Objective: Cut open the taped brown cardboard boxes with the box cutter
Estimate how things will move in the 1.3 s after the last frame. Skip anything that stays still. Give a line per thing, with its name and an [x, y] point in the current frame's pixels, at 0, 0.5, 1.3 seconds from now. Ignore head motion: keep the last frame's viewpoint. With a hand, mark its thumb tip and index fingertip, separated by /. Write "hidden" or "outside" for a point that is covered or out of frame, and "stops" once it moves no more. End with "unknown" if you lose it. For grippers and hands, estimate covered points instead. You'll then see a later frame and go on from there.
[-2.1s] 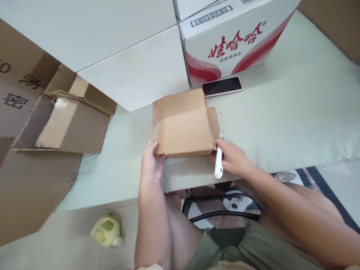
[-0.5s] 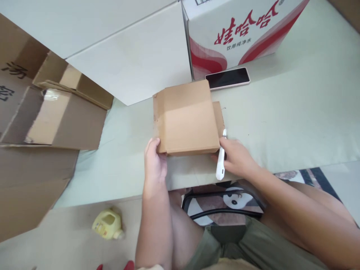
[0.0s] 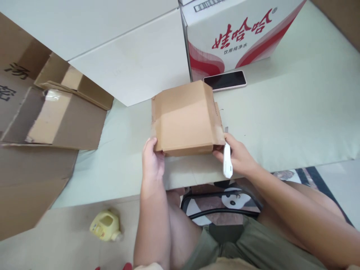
white box cutter: [227, 160] [226, 159] [243, 148]
left hand: [157, 137]/[155, 144] [158, 137]/[156, 142] [162, 136]/[162, 138]
right hand: [214, 153]/[215, 144] [212, 154]/[214, 135] [224, 139]/[230, 131]

